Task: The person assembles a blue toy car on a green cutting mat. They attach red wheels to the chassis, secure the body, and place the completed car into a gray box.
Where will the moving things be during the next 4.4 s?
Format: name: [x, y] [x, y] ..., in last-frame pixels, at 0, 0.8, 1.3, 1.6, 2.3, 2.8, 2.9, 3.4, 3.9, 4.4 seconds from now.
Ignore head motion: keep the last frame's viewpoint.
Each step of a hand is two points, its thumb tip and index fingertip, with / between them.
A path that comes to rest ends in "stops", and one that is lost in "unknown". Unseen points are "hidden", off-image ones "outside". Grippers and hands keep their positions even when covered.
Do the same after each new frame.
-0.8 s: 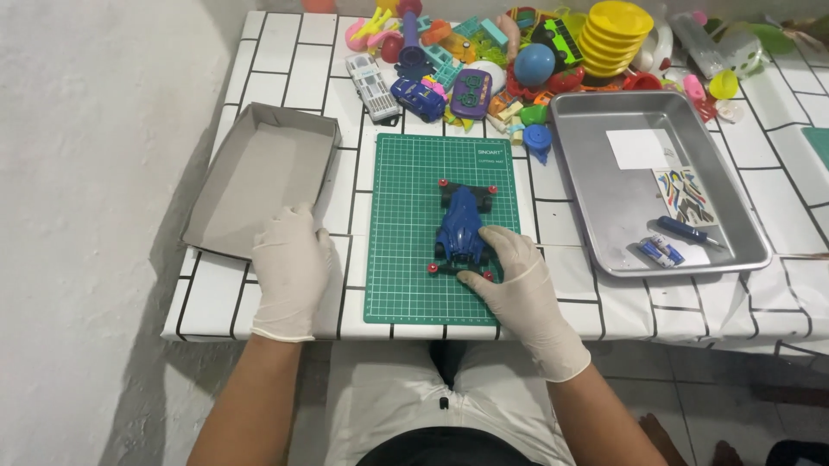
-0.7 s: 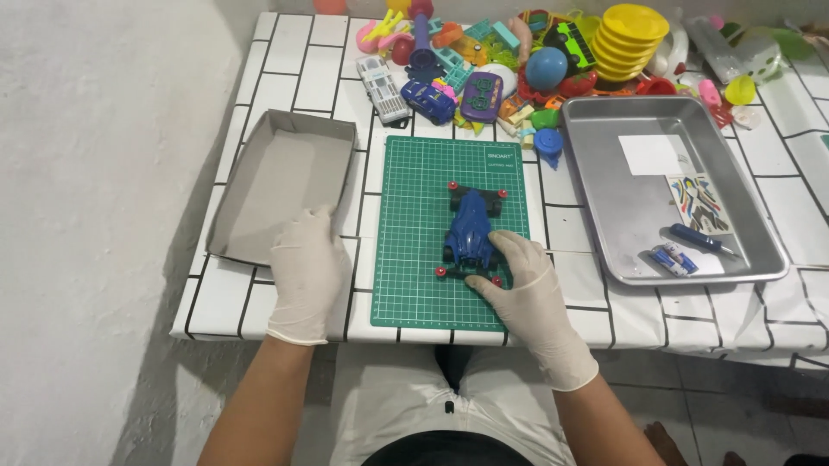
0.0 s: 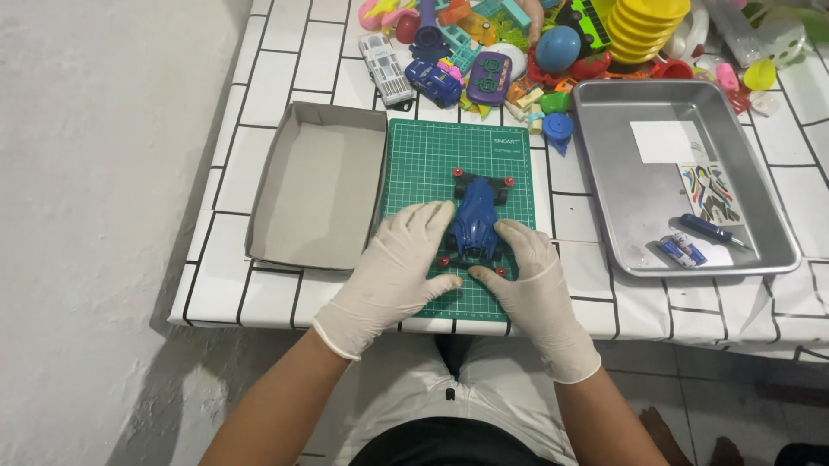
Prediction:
blue toy car with red rollers: [475, 221] [478, 223] [414, 192] [337, 171] [319, 169] [313, 168] stops
left hand: [460, 280]/[451, 202] [458, 269]/[465, 209] [397, 256]/[391, 183] [320, 230]/[314, 161] [293, 215]/[296, 165] [329, 214]/[329, 158] [366, 213]/[364, 157] [577, 222]/[588, 166] [695, 192]/[700, 144] [692, 188]/[696, 157]
right hand: [469, 272]/[497, 226] [475, 276]/[498, 230] [416, 256]/[437, 202] [344, 227]/[356, 177] [318, 213]/[332, 173] [354, 209]/[362, 174] [401, 213]/[409, 180] [674, 192]/[689, 151] [709, 191]/[700, 152] [711, 194]/[705, 155]

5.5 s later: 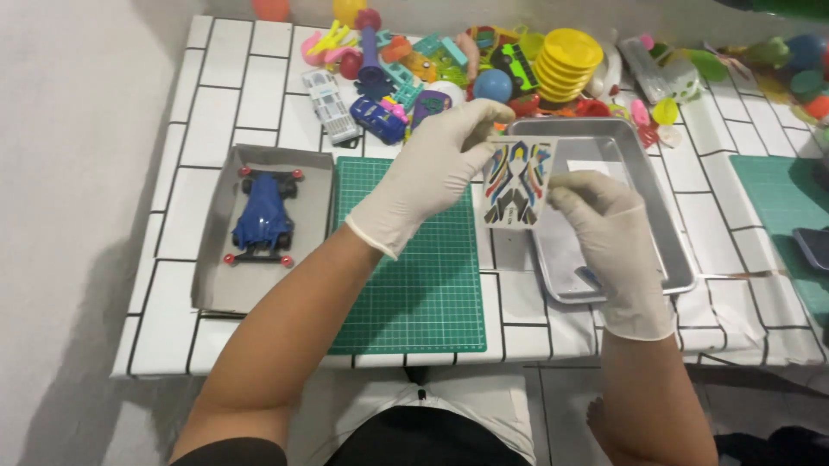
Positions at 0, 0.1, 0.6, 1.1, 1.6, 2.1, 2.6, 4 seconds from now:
gray cardboard box: [266, 230] [266, 230] [266, 230] [266, 230] [266, 230] [266, 230] [266, 230] [280, 222]
colorful sticker sheet: [518, 183] [474, 195] [302, 214] stops
left hand: [489, 146]/[513, 117] [451, 162]/[471, 128] [277, 213]/[267, 167] [269, 210]/[263, 178] [275, 229]/[259, 174] [291, 189]/[316, 145] [219, 126]/[242, 103] [207, 224]/[218, 235]
right hand: [550, 187]/[551, 173] [495, 202]/[499, 190] [318, 229]/[326, 203] [324, 235]/[324, 216] [217, 425]/[231, 337] [270, 434]/[281, 333] [298, 285]/[295, 261] [330, 232]/[353, 251]

